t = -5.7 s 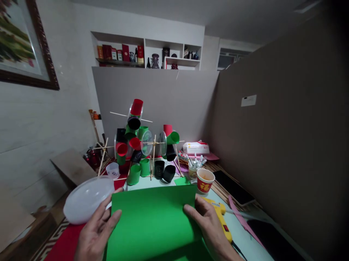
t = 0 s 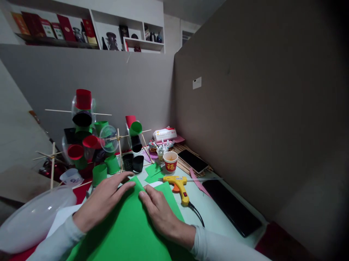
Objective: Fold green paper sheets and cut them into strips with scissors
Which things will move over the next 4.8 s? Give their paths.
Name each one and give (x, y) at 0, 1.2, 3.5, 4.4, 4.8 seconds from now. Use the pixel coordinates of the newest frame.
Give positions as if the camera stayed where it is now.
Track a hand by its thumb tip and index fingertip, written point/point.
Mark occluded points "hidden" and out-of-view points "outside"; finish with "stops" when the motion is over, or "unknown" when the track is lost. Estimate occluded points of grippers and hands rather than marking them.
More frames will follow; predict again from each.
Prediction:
green paper sheet: (130, 228) (102, 253) (127, 235) (119, 232) (119, 232)
left hand: (132, 182)/(133, 177) (107, 181)/(98, 191) unknown
right hand: (140, 192)/(144, 200) (129, 206)/(140, 219) (146, 183)/(144, 189) (151, 181)/(154, 181) (149, 182)/(150, 181)

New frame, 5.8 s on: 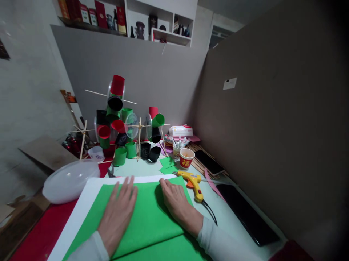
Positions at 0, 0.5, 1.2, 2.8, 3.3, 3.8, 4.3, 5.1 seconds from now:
translucent plastic dish: (71, 181) (71, 181) (71, 181) hidden hidden (82, 179) (78, 178) (78, 178)
left hand: (126, 199)/(137, 190) (153, 210)/(157, 195) (140, 210)/(149, 193) unknown
right hand: (170, 192)/(159, 183) (163, 191)/(158, 184) (144, 214)/(153, 189) (144, 215)/(152, 189) (144, 215)/(153, 190) (144, 214)/(153, 189) (143, 215)/(152, 189) (139, 190)/(141, 184)

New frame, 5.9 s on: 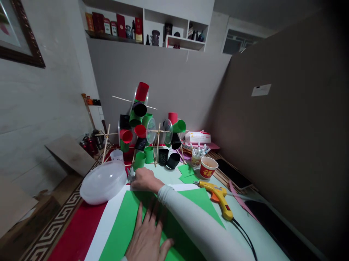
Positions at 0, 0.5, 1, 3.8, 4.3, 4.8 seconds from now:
green paper sheet: (166, 230) (166, 230) (166, 230) hidden (191, 243) (181, 202)
red-handled scissors: (131, 178) (134, 171) (170, 161) (218, 219) stops
right hand: (132, 184)/(135, 179) (137, 174)/(140, 170) (171, 155)/(175, 156) (204, 191)/(197, 184) (197, 192)/(195, 193) (201, 188)/(199, 188)

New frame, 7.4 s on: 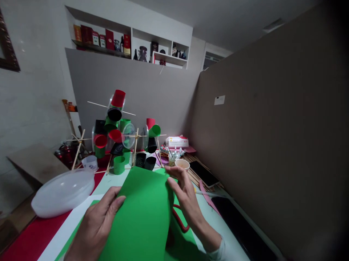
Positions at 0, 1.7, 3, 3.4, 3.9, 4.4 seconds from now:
green paper sheet: (141, 214) outside outside outside outside outside
left hand: (125, 196)/(125, 194) outside unknown
right hand: (169, 177)/(168, 171) outside outside outside (139, 260)/(140, 228) outside/(139, 233)

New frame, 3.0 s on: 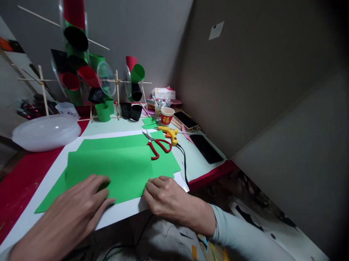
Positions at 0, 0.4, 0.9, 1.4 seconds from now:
green paper sheet: (112, 173) (116, 174) (119, 177) (121, 178)
right hand: (148, 195)/(151, 202) (149, 199)/(151, 200) (133, 166)/(132, 151) (130, 172)/(132, 155)

